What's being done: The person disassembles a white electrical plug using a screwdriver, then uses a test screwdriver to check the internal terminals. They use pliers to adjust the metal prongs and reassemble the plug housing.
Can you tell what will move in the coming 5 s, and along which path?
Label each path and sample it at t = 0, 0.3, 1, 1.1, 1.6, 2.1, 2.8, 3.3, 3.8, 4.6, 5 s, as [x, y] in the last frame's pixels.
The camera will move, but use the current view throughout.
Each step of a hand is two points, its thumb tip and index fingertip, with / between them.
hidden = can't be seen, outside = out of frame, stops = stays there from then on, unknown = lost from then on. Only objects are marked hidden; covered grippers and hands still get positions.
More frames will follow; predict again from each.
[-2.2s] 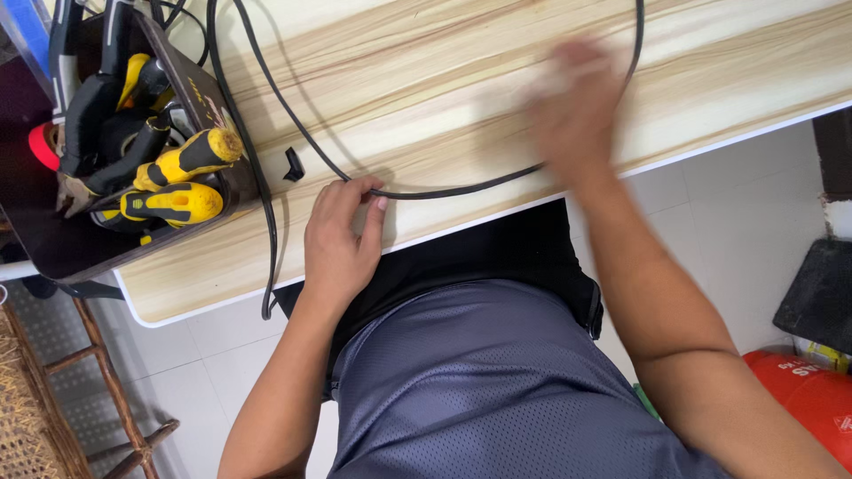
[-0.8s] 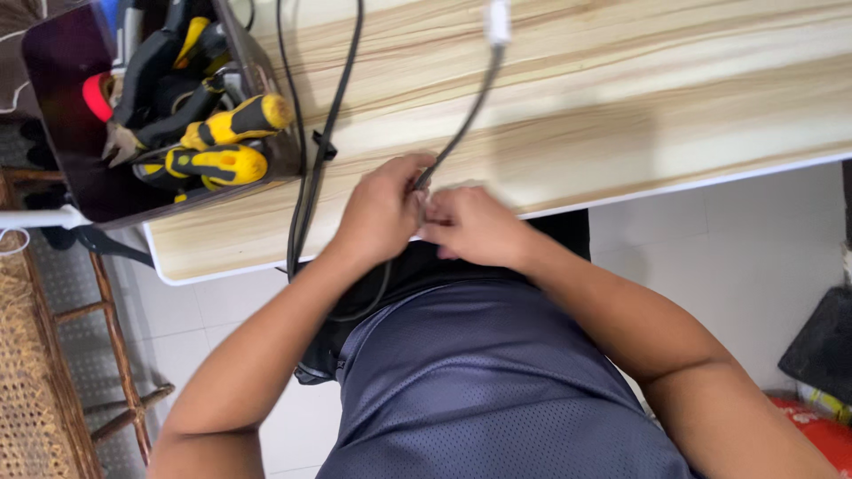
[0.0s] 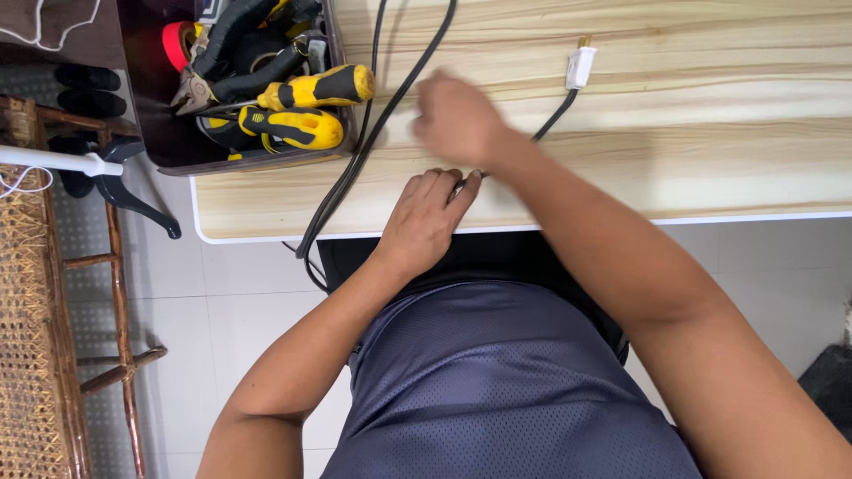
white plug with black cord: [580, 67] [599, 82] [587, 131] [578, 137] [548, 160] [552, 174] [538, 167] [509, 153] [518, 147] [521, 142] [529, 137]
small black scrap: [556, 73] [648, 43] [708, 104] stops
worn yellow and grey screwdriver: [300, 93] [300, 93] [300, 93] [300, 93] [300, 93] [300, 93] [376, 48] [339, 62] [303, 76] [295, 126] [295, 126]
bright yellow and black screwdriver: [282, 126] [282, 126] [282, 126] [282, 126] [282, 126] [282, 126] [282, 126] [282, 126] [282, 126] [578, 89] [757, 67]
left hand: [453, 209]/[476, 174] [456, 203]/[482, 174] [423, 181]/[450, 150] [410, 179]/[436, 138] [534, 175]/[542, 147] [536, 194]/[543, 164] [525, 182]/[526, 156] [509, 161]/[506, 144] [513, 159]/[510, 132] [511, 159]/[510, 134] [518, 150]/[501, 144]
right hand: [422, 118]/[428, 110] [628, 54]/[624, 40] [577, 138]/[582, 123] [566, 150]/[578, 137] [548, 176]/[550, 160] [616, 114]/[621, 104] [455, 52]/[446, 35] unknown

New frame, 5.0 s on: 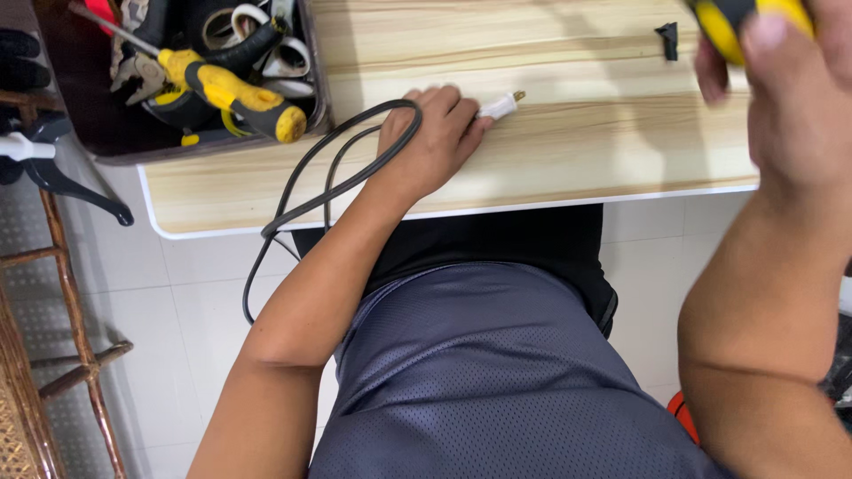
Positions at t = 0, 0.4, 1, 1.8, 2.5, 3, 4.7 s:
white plug with black cord: [499, 108] [482, 94] [480, 96] [485, 96] [480, 104] [485, 96] [481, 95]
bright yellow and black screwdriver: [739, 23] [680, 141] [601, 49] [576, 27] [569, 30] hidden outside
left hand: [488, 122]/[470, 116] [466, 104]/[470, 83] [458, 101]/[471, 87] [483, 114]/[476, 85] [486, 118]/[477, 89] [482, 113]/[475, 85] [477, 114]/[471, 80]
right hand: [747, 50]/[731, 27] [703, 149]/[721, 131] [607, 70]/[630, 48] [548, 55]/[570, 44] [510, 61]/[553, 29] unknown

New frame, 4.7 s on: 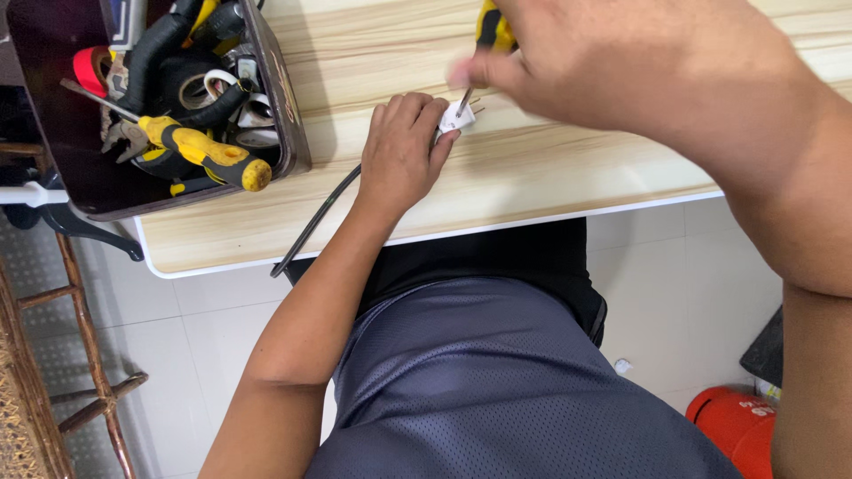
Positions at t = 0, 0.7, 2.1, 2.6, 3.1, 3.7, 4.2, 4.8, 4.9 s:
bright yellow and black screwdriver: [493, 29] [470, 66] [552, 30] [534, 43] [494, 59] [530, 65] [519, 68] [513, 67] [513, 63]
right hand: [474, 69]/[525, 9] [445, 84]/[472, 42] [563, 9]/[575, 5] [514, 38]/[526, 21] [468, 11]/[466, 33] [496, 11]/[493, 53] [478, 22]/[481, 57] [456, 36]/[476, 76] [456, 34]/[481, 80]

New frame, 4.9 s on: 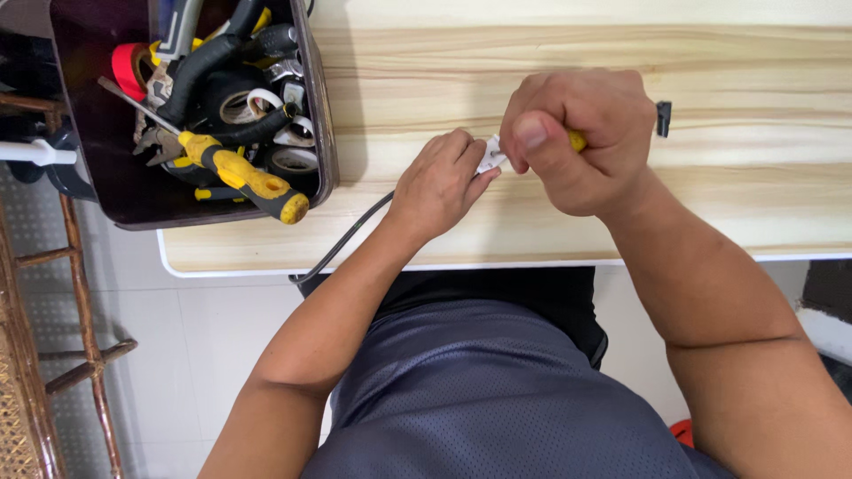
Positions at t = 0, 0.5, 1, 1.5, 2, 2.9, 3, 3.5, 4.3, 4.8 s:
bright yellow and black screwdriver: [572, 140] [556, 120] [536, 123] [550, 116] [540, 133] [516, 147] [530, 116] [535, 122] [539, 132] [537, 142]
right hand: [524, 109]/[535, 145] [507, 137]/[529, 114] [516, 138]/[565, 92] [559, 136]/[588, 86] [536, 128]/[652, 129] [532, 175]/[547, 122] [538, 169]/[532, 126] [527, 145]/[582, 104] [562, 128]/[562, 117] [544, 130]/[524, 111]

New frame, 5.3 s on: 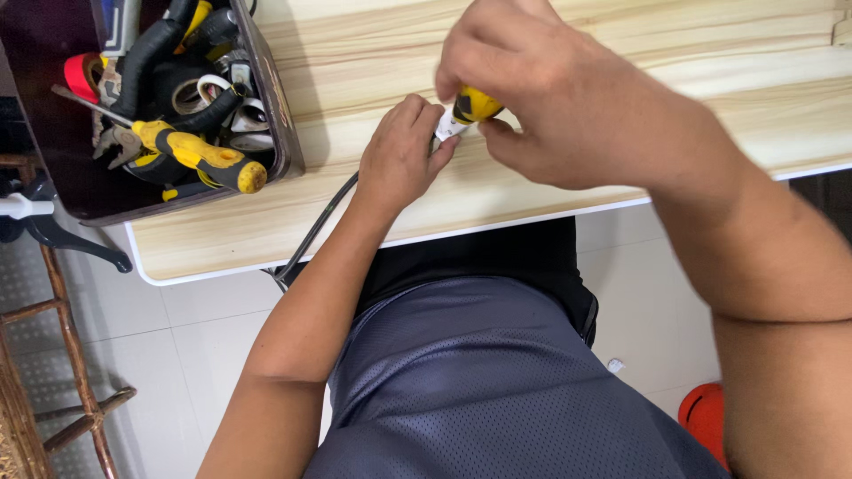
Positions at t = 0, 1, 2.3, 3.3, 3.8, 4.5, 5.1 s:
bright yellow and black screwdriver: [474, 105] [490, 61] [486, 53] [500, 45] [484, 51] stops
right hand: [485, 112]/[458, 82] [468, 88]/[480, 40] [460, 90]/[475, 17] [509, 76]/[521, 7] [458, 91]/[483, 11] [496, 89]/[495, 5] [496, 70]/[495, 24]

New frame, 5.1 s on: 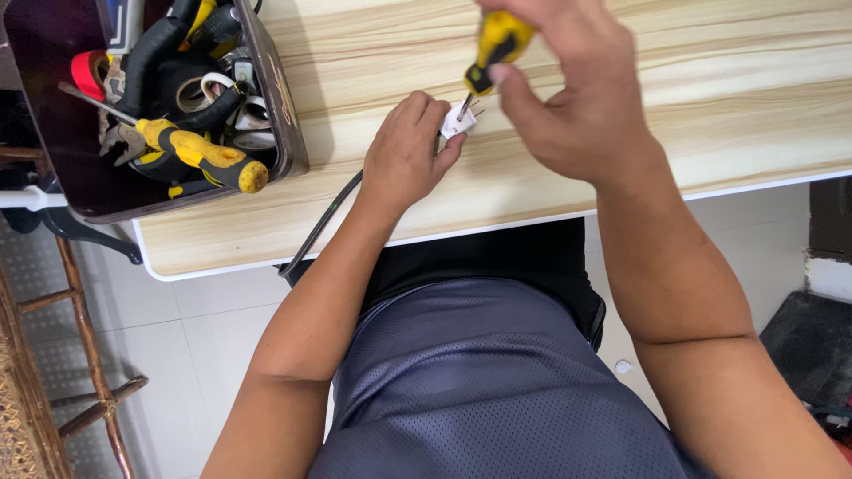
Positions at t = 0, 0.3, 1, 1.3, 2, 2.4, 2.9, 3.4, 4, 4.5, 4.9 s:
white plug with black cord: [458, 120] [457, 115] [440, 94] [445, 99] [454, 103] [453, 100] [447, 114] stops
bright yellow and black screwdriver: [495, 51] [632, 7] [533, 80] [530, 72] [540, 75] stops
white plug cover: hidden hidden hidden hidden hidden [442, 88] [413, 80] stops
left hand: [461, 138]/[448, 110] [461, 134]/[447, 105] [442, 105]/[431, 90] [450, 117]/[437, 89] [442, 100]/[441, 95] [439, 97]/[436, 84] [413, 95]/[399, 74] [415, 94]/[394, 60] [446, 126]/[429, 109] [445, 125]/[431, 109] [443, 126]/[427, 116]
right hand: [502, 68]/[502, 21] [672, 22]/outside [536, 102]/[553, 85] [530, 105]/[546, 77] [456, 121]/[461, 75] [460, 119]/[463, 70] [456, 127]/[451, 87] [456, 126]/[452, 86] [476, 115]/[469, 75] [477, 90]/[473, 69] [457, 108]/[453, 91]

